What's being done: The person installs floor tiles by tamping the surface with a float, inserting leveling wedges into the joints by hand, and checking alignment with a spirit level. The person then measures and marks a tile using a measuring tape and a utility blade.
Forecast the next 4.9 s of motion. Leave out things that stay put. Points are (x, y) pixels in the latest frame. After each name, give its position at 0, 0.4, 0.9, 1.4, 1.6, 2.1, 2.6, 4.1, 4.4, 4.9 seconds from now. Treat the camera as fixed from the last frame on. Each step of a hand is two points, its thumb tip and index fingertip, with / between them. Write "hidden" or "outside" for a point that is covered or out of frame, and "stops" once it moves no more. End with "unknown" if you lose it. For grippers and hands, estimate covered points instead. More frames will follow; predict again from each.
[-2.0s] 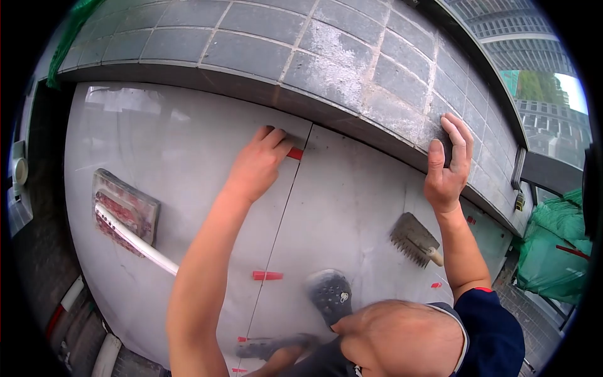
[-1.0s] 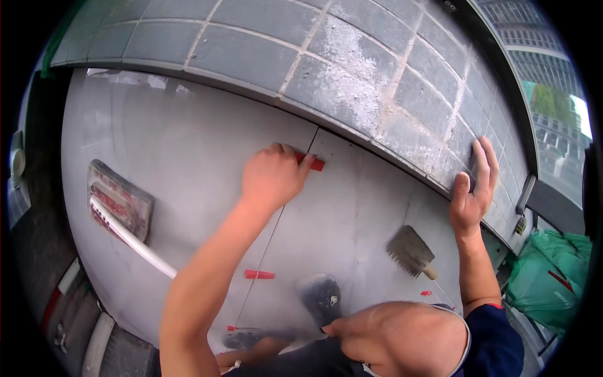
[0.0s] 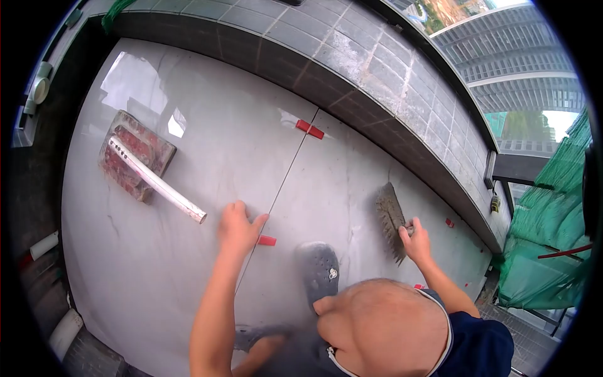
notched trowel with wooden handle: (393, 222) (327, 203) (314, 198) (294, 221) (295, 223) (392, 222) (386, 244) hidden hidden hidden
red tamping float with white handle: (137, 156) (137, 156) (137, 156) (137, 156) (137, 156) (137, 156) (137, 156) (134, 170) (151, 288) (157, 365)
left hand: (263, 219)/(243, 218) (286, 217)/(271, 216) (287, 222)/(273, 213) (281, 230)/(272, 216) (273, 230)/(267, 220) (300, 167)/(268, 141) (295, 212)/(275, 182) (198, 372)/outside (196, 373)/outside (206, 376)/outside
right hand: (400, 229)/(408, 229) (338, 190)/(327, 197) (326, 183)/(314, 191) (302, 215)/(299, 220) (305, 214)/(304, 224) (395, 228)/(405, 232) (362, 187)/(364, 179) (150, 186)/(162, 184) (171, 304)/(180, 297) outside/(166, 365)

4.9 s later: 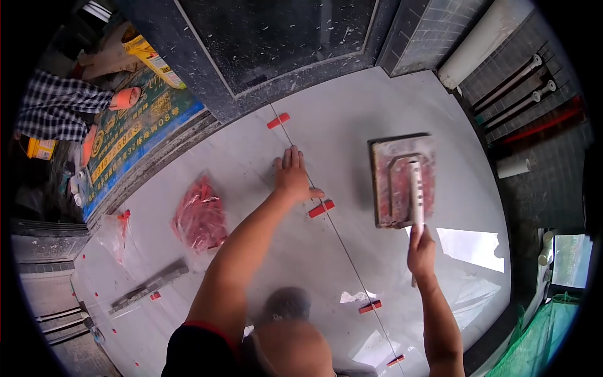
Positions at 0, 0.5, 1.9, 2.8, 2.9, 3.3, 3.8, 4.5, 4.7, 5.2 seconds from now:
red tamping float with white handle: (403, 181) (368, 180) (410, 202) (410, 207) (408, 205) (423, 226) (406, 217) (396, 223) (390, 210) (398, 210)
left hand: (321, 195)/(298, 152) (321, 195)/(296, 149) (323, 197)/(299, 147) (320, 197)/(302, 152) (320, 196)/(301, 152) (318, 196)/(304, 152) (318, 195)/(302, 152) (403, 292)/(419, 262) (393, 279)/(414, 250) (414, 301)/(407, 281)
right hand: (416, 226)/(416, 232) (379, 202)/(382, 220) (420, 235)/(400, 259) (417, 236)/(399, 258) (418, 232)/(401, 251) (432, 252)/(417, 263) (411, 254)/(401, 259) (448, 335)/(458, 334) (455, 332)/(466, 333) (458, 335)/(468, 334)

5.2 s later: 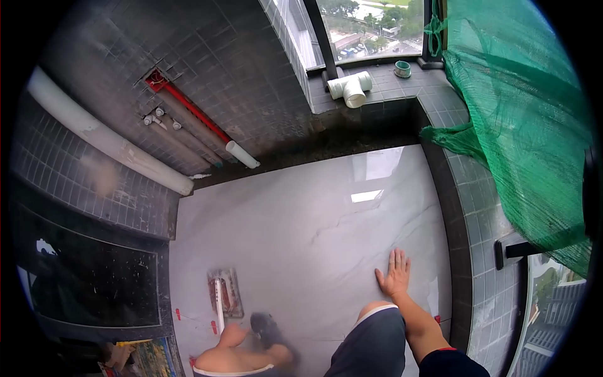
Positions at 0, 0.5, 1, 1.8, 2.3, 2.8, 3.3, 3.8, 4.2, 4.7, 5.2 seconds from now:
left hand: (248, 330)/(240, 323) (240, 268)/(228, 263) (256, 165)/(244, 160) (313, 165)/(302, 149) (281, 193)/(272, 181) (253, 225)/(242, 216) (255, 291)/(241, 286) (312, 325)/(316, 346) (299, 339)/(292, 363) (306, 339)/(288, 362) (303, 341)/(287, 358)
right hand: (378, 271)/(394, 251) (398, 255)/(411, 227) (367, 226)/(397, 202) (360, 204)/(380, 190) (288, 190)/(291, 172) (271, 190)/(260, 181) (268, 202)/(258, 197) (278, 202)/(270, 195) (290, 199)/(275, 194) (305, 213)/(292, 203) (303, 220)/(291, 205)

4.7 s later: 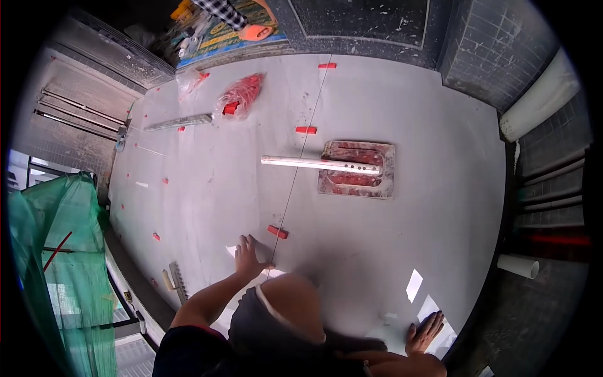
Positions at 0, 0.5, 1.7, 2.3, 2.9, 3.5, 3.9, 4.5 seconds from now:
long metal spirit level: (178, 123) (178, 123) (178, 123) (178, 123) (178, 125) (188, 105) (232, 187) (359, 192)

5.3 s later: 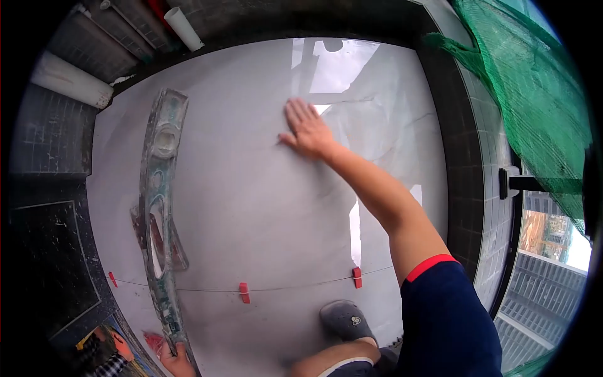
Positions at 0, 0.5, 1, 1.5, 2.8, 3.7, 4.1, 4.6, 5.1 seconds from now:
long metal spirit level: (156, 221) (180, 209) (195, 193) (261, 143) (276, 167) (273, 163) (266, 135) (266, 142) (269, 144)
left hand: (182, 343)/(178, 339) (212, 322)/(212, 319) (230, 311)/(227, 308) (274, 243)/(267, 242) (252, 209)/(231, 197) (287, 219)/(272, 214) (280, 183)/(270, 191) (279, 194)/(271, 207) (232, 219)/(212, 214)
right hand: (286, 140)/(293, 109) (277, 286)/(256, 269) (295, 73)/(309, 56) (353, 75)/(375, 67) unknown

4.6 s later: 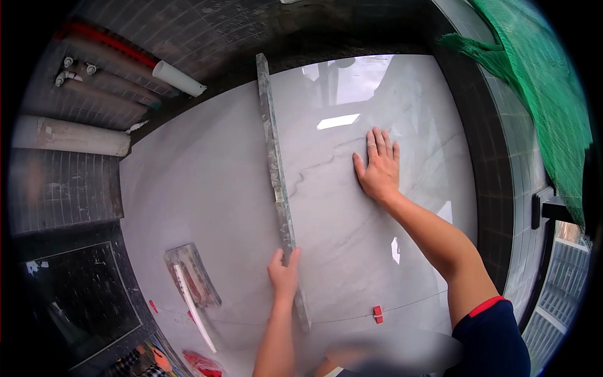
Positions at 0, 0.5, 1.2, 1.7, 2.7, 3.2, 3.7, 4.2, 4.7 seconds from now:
long metal spirit level: (280, 193) (284, 195) (284, 195) (280, 193) (275, 315) (323, 306) (176, 305) (154, 297) (146, 297)
left hand: (296, 249)/(289, 260) (255, 268)/(236, 264) (254, 268)/(234, 263) (293, 253)/(277, 243) outside/(286, 373) outside/(300, 367) (208, 359)/(191, 338) (205, 343)/(193, 333) (217, 354)/(205, 348)
right hand: (358, 156)/(373, 132) (355, 156)/(368, 133) (357, 156)/(370, 133) (359, 148)/(371, 126) (261, 262)/(269, 249) (372, 165)/(338, 167) (314, 371)/(295, 356) (241, 191)/(232, 161) (377, 77)/(404, 72)

